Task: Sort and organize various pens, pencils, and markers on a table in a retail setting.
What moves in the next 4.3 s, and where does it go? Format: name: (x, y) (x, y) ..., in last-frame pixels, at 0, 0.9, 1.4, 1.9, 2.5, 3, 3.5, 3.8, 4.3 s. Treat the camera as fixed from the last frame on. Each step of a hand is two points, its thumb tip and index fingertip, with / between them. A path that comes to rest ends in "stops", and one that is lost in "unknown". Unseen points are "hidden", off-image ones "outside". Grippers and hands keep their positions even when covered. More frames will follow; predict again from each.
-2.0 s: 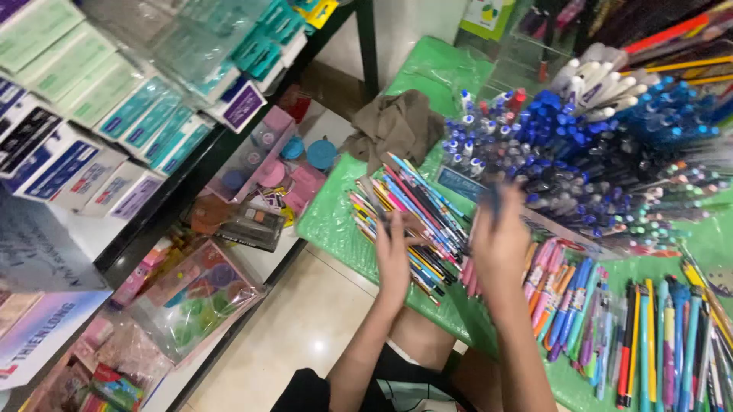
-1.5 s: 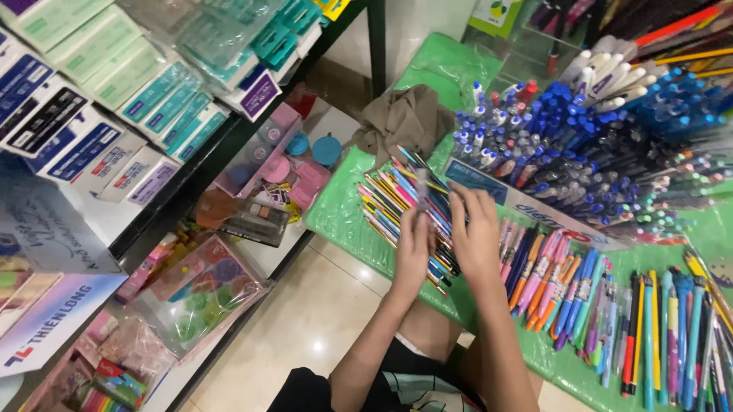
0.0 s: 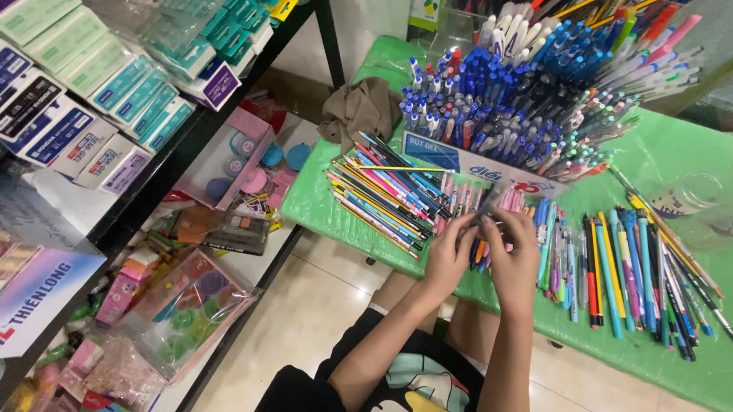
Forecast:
grey pen with clear cap: (484, 208) (501, 208) (497, 201) (503, 209) (509, 210) (510, 210) (529, 146) (558, 33) hidden
left hand: (472, 229)/(473, 214) (480, 224)/(482, 211) (478, 223)/(480, 209) (482, 228)/(485, 215) (484, 230)/(487, 216) (465, 215)/(469, 204) (473, 169)/(476, 150) (460, 92)/(469, 70) (454, 68)/(466, 47)
right hand: (487, 223)/(493, 208) (499, 217)/(506, 207) (498, 216)/(508, 202) (512, 221)/(521, 208) (512, 220)/(522, 209) (512, 218)/(522, 210) (533, 150)/(554, 138) (566, 34)/outside (506, 43)/(507, 20)

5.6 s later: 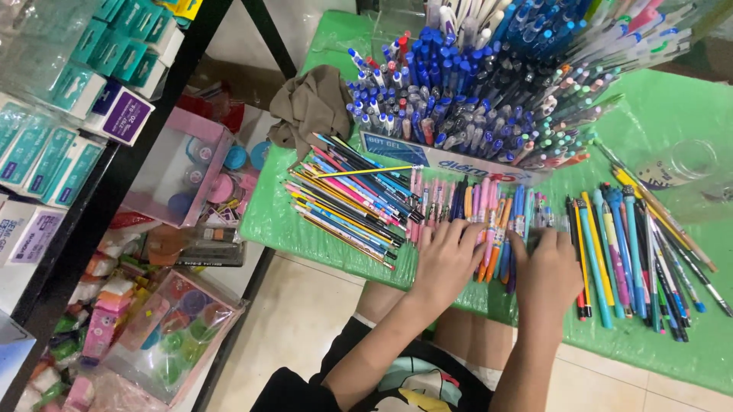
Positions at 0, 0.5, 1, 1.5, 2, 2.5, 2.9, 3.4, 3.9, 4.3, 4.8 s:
mint green pen: (528, 214) (521, 223) (507, 241) (587, 221) (613, 221) (528, 218) (509, 217) (520, 226) (536, 226) (527, 224) (529, 226)
light blue pen: (517, 213) (517, 213) (495, 243) (468, 208) (468, 210) (453, 195) (468, 201) (472, 205) (474, 223) stops
peach orange pen: hidden hidden hidden hidden hidden hidden (483, 258) (500, 249) (508, 230) stops
orange pen: hidden hidden hidden (505, 244) (505, 244) (505, 244) (505, 244) (516, 246) (524, 243) (515, 245) (524, 248)
left hand: (486, 246)/(481, 226) (512, 243)/(502, 229) (496, 253)/(495, 254) (467, 231)/(453, 188) (470, 222)/(485, 201) (454, 216)/(452, 211) (464, 220)/(461, 215) (472, 225)/(463, 225) (499, 256)/(493, 227) (492, 254)/(488, 236) (492, 257)/(490, 238)
right hand: (511, 233)/(539, 239) (514, 250)/(531, 245) (507, 265)/(510, 255) (577, 245)/(566, 241) (603, 248)/(595, 245) (525, 236)/(536, 223) (493, 232)/(521, 230) (505, 233)/(520, 236) (515, 240)/(513, 231) (511, 240)/(501, 240) (514, 242)/(503, 236)

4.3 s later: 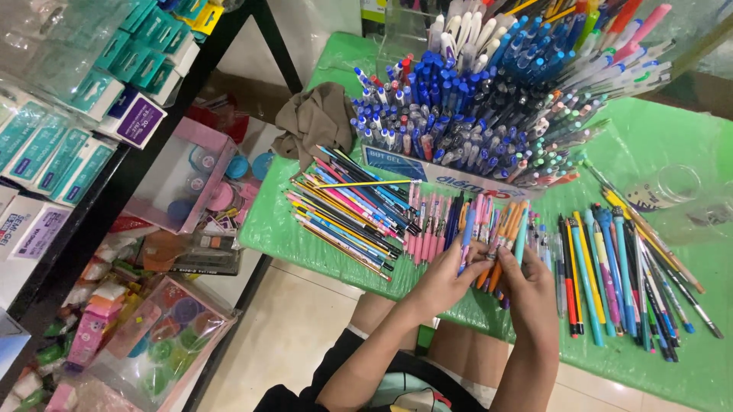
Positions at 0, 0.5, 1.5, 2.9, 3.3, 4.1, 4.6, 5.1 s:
mint green pen: (521, 236) (523, 238) (521, 250) (558, 245) (566, 240) (526, 228) (506, 220) (503, 212)
light blue pen: (467, 235) (467, 236) (475, 234) (458, 229) (458, 229) (438, 215) (451, 217) (450, 215)
peach orange pen: (498, 238) (500, 239) hidden (486, 214) (490, 216) (436, 202) (447, 206) (446, 204)
orange pen: (507, 244) (515, 247) (519, 240) (544, 241) (545, 246) (519, 216) hidden hidden
bunch of pastel pens: (483, 217) (483, 217) (483, 217) (483, 217) (483, 217) (483, 217) (480, 199) (480, 201)
left hand: (487, 264)/(484, 246) (487, 266)/(486, 249) (482, 252)/(472, 242) (478, 251)/(472, 237) (483, 253)/(479, 241) (444, 225)/(445, 221) (446, 235)/(440, 221) (444, 232)/(440, 216)
right hand: (505, 251)/(497, 251) (508, 253)/(498, 248) (502, 249)/(505, 245) (536, 250)/(531, 240) (548, 242)/(537, 235) (502, 235)/(521, 241) (465, 239)/(524, 227) (472, 237)/(519, 236)

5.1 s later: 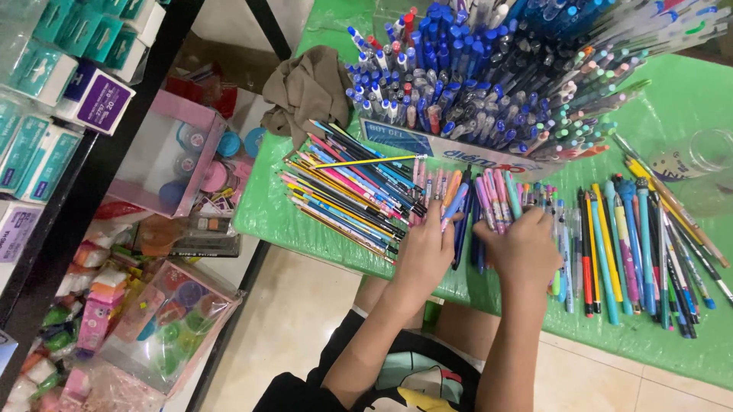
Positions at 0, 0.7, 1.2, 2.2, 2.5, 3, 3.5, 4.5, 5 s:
mint green pen: (512, 196) (500, 193) (500, 199) (520, 214) (515, 214) hidden hidden (476, 217) (470, 228)
light blue pen: (455, 203) (463, 206) (469, 210) (471, 214) (498, 234) (471, 213) (462, 207) hidden hidden
peach orange pen: (451, 191) (459, 192) (465, 197) (466, 201) (490, 221) (463, 202) (461, 188) hidden hidden
bunch of pastel pens: (494, 203) (488, 206) (496, 216) (524, 242) (523, 236) (516, 245) (554, 244) (529, 254) (549, 302)
left hand: (449, 222)/(444, 204) (461, 223)/(458, 211) (465, 228)/(460, 214) (473, 234)/(467, 220) (486, 252)/(477, 237) (468, 236)/(456, 215) (482, 223)/(463, 208) (505, 216)/(502, 195) (495, 213)/(497, 203)
right hand: (479, 223)/(530, 220) (470, 232)/(518, 219) (468, 232)/(519, 223) (494, 243)/(522, 222) (492, 246)/(522, 222) (468, 246)/(516, 224) (506, 240)/(524, 228) (470, 250)/(506, 204) (581, 245)/(542, 201)

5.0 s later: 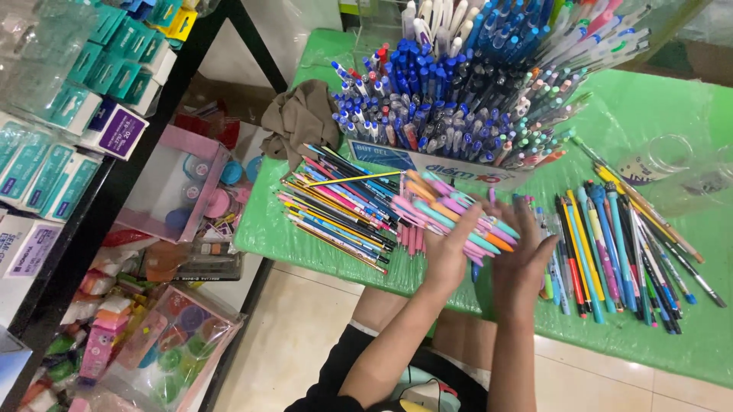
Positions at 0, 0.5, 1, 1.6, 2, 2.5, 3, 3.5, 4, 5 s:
mint green pen: (454, 227) (429, 209) (434, 213) (460, 217) (456, 227) hidden hidden hidden hidden hidden
bunch of pastel pens: (449, 215) (429, 207) (434, 215) (464, 215) (460, 221) (476, 234) (391, 185) outside outside outside
lilac purple pen: (491, 201) (491, 201) (496, 217) (481, 199) hidden hidden hidden hidden hidden hidden
blue patterned pen: (475, 270) (475, 270) (493, 230) (508, 212) hidden hidden hidden hidden hidden hidden
left hand: (475, 211)/(477, 202) (455, 215)/(444, 199) (456, 225)/(445, 196) (489, 223)/(473, 196) (491, 227)/(476, 210) (510, 259)/(495, 236) (432, 241)/(432, 192) (386, 43)/outside (395, 28)/outside (396, 36)/outside
right hand: (556, 236)/(519, 199) (485, 240)/(519, 228) (495, 248)/(513, 238) (501, 230)/(498, 209) (539, 244)/(520, 216) (524, 239)/(518, 210) (398, 229)/(390, 175) outside outside outside

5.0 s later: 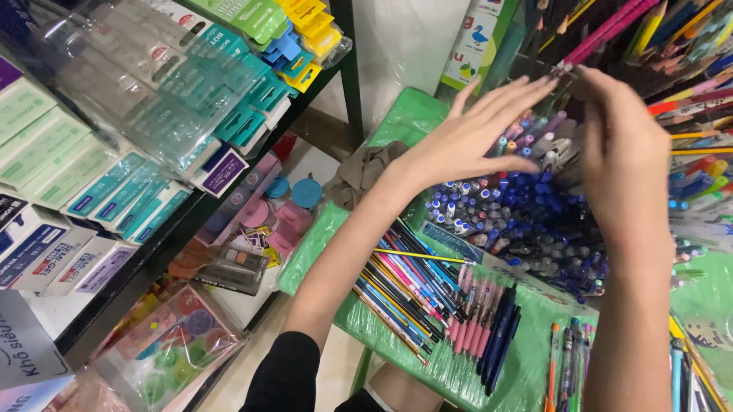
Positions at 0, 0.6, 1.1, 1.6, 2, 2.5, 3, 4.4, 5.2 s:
bunch of pastel pens: (529, 135) (530, 148) (531, 154) (546, 165) (560, 174) stops
bunch of black and red pencils: (676, 97) (676, 97) (676, 97) (676, 97) (676, 97) (637, 101) (624, 83) (664, 280) (535, 243)
left hand: (533, 178)/(544, 85) (515, 136)/(533, 95) (505, 119)/(527, 93) (510, 147)/(538, 99) (521, 136)/(530, 78) (577, 146)/(594, 79) (571, 110)/(590, 43) (632, 343)/(674, 238) (550, 296)/(547, 276)
right hand: (589, 99)/(586, 68) (553, 134)/(557, 123) (560, 122)/(565, 98) (528, 152)/(544, 107) (585, 183)/(612, 151) (616, 157)/(690, 112) (580, 122)/(629, 92) outside/(721, 229) (660, 147)/(696, 121)

